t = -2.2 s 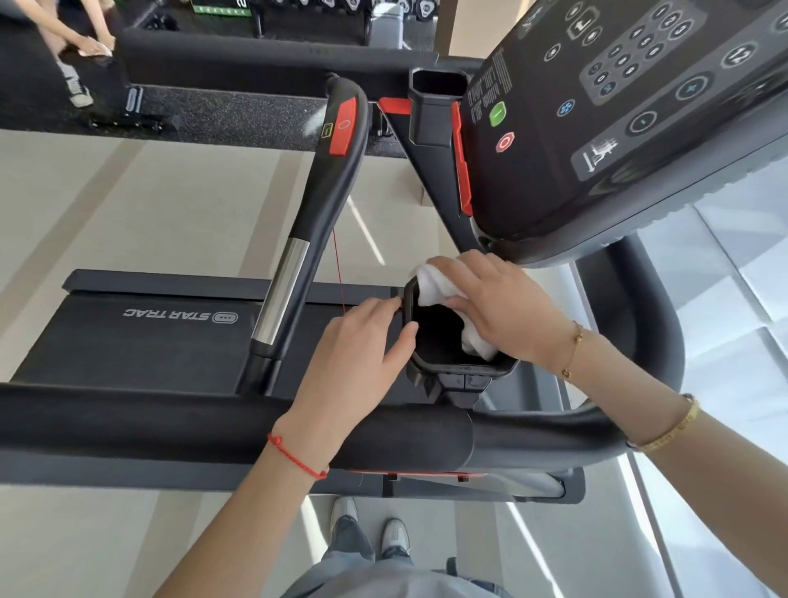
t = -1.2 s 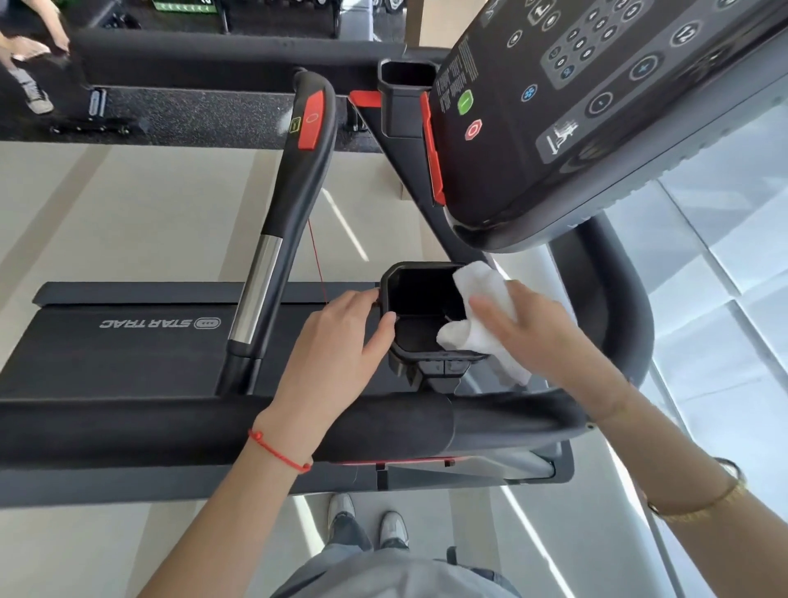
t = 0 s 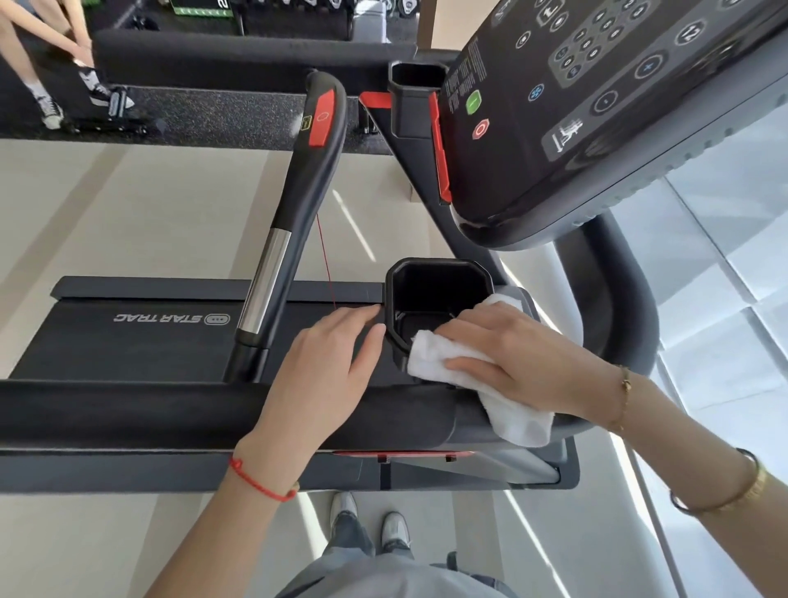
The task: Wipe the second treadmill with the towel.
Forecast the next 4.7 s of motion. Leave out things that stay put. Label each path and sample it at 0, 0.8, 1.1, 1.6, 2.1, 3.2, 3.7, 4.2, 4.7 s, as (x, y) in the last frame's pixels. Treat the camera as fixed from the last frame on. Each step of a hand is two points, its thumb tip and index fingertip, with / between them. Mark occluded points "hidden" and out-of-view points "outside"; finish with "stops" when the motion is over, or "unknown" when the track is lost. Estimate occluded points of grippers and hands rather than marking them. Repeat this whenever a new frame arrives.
white towel: (474, 374) (441, 293) (437, 287) (473, 297) (475, 295) (433, 288) (472, 302) (471, 353) (460, 365)
left hand: (378, 326)/(378, 304) (396, 306)/(389, 279) (397, 306)/(392, 285) (398, 308)/(393, 285) (398, 306)/(394, 288) (397, 308)/(391, 282) (398, 308)/(393, 292) (384, 320)/(390, 295) (376, 324)/(387, 293)
right hand: (448, 357)/(440, 340) (432, 280)/(422, 248) (421, 282)/(414, 245) (451, 293)/(483, 266) (456, 285)/(476, 276) (432, 287)/(409, 248) (458, 304)/(485, 280) (461, 353)/(445, 303) (434, 361)/(430, 334)

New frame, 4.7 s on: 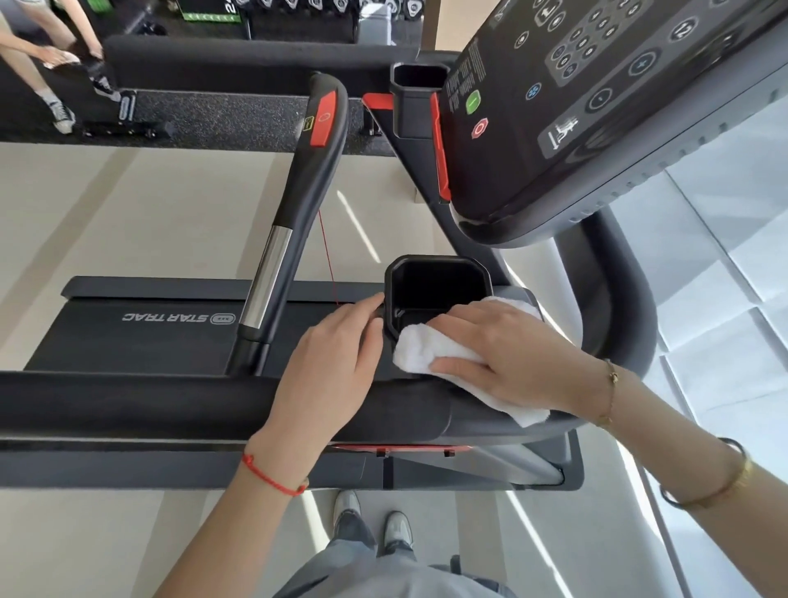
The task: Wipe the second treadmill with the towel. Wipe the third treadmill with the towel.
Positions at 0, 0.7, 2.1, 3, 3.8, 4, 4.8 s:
white towel: (458, 360) (402, 430) outside outside outside outside outside
left hand: (375, 319)/(386, 289) (276, 417)/(280, 378) outside outside outside outside outside
right hand: (432, 356)/(429, 330) (370, 453)/(356, 402) outside outside outside outside outside

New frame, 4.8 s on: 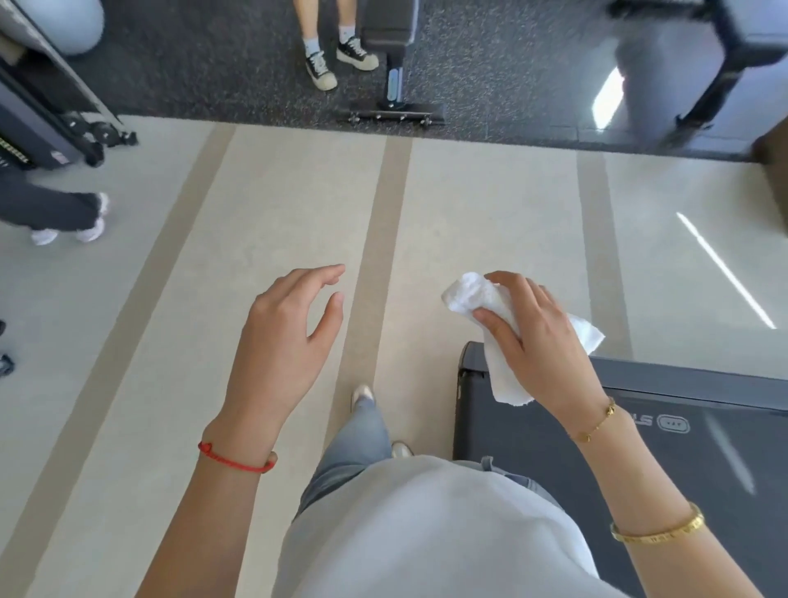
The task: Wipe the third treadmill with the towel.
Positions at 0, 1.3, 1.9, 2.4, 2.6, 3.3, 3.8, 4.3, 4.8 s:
white towel: (502, 330) (681, 80) outside outside outside outside outside outside outside
left hand: (333, 293)/(339, 270) outside outside outside outside outside outside outside outside
right hand: (482, 307)/(489, 287) (684, 61)/(690, 64) outside outside outside outside outside outside outside

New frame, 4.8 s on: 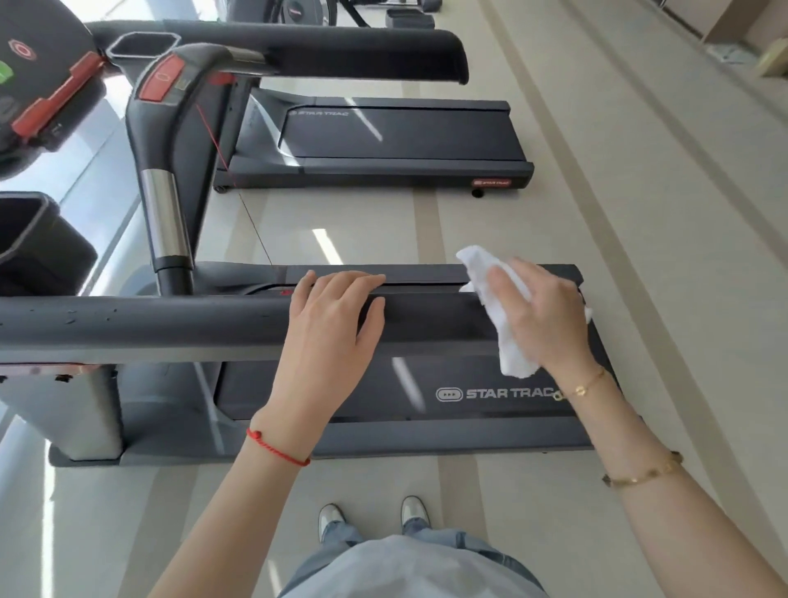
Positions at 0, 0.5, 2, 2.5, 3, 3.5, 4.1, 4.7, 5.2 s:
white towel: (505, 306) (517, 302) (225, 317) (120, 315) (44, 315) (10, 318) (63, 320) (327, 316) (452, 315)
left hand: (372, 301)/(377, 280) (437, 303)/(440, 293) (122, 304)/(136, 281) outside outside outside outside (193, 300)/(211, 290) (357, 302)/(364, 295)
right hand: (494, 268)/(495, 292) (508, 265)/(497, 283) (183, 297)/(209, 280) (81, 296)/(115, 278) outside/(34, 276) outside (20, 311)/(52, 280) (306, 288)/(326, 289) (437, 291)/(437, 285)

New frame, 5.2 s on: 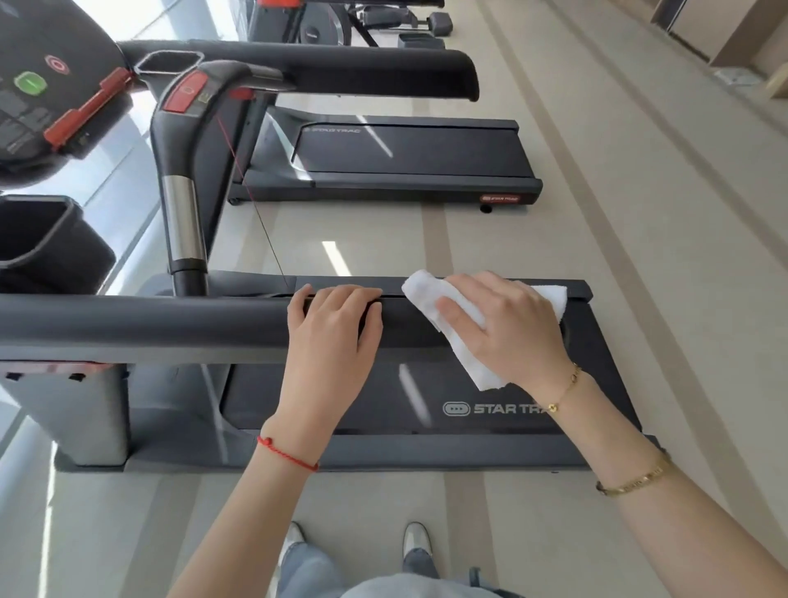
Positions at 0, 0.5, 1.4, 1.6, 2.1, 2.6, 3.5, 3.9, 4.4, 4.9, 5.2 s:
white towel: (462, 321) (512, 317) (547, 319) (526, 317) (386, 317) (167, 314) (43, 313) (49, 313) (86, 315) (105, 312) (51, 317)
left hand: (368, 306)/(374, 299) (437, 306)/(440, 298) (442, 303)/(443, 297) (435, 305)/(436, 296) (291, 298)/(300, 287) (39, 287)/(60, 275) outside outside outside outside outside
right hand: (447, 296)/(447, 291) (497, 284)/(491, 284) (539, 290)/(531, 298) (511, 291)/(520, 306) (363, 300)/(368, 287) (132, 294)/(160, 278) outside/(48, 273) (17, 309)/(46, 274) (46, 280)/(97, 275) (66, 278)/(111, 281) (20, 303)/(53, 280)

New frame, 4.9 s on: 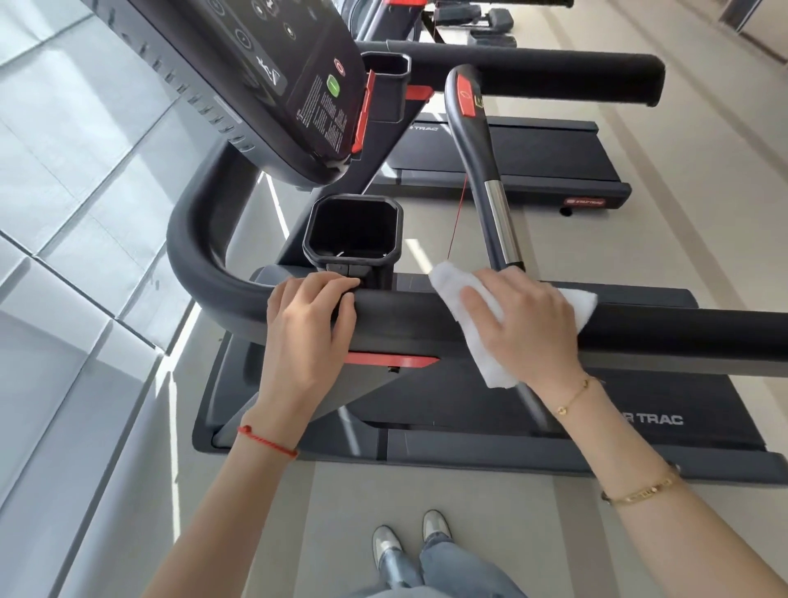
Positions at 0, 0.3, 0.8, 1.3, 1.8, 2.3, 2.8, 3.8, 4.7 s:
white towel: (492, 318) (451, 321) (610, 329) outside outside outside outside outside (625, 327)
left hand: (342, 295)/(351, 285) (371, 299)/(384, 285) (506, 306)/(504, 298) (697, 315)/(685, 310) (781, 325)/(762, 316) outside outside outside/(785, 317) (533, 303)/(530, 303)
right hand: (472, 285)/(477, 288) (437, 307)/(437, 285) (601, 306)/(597, 295) outside/(784, 304) outside outside outside outside (616, 307)/(595, 298)

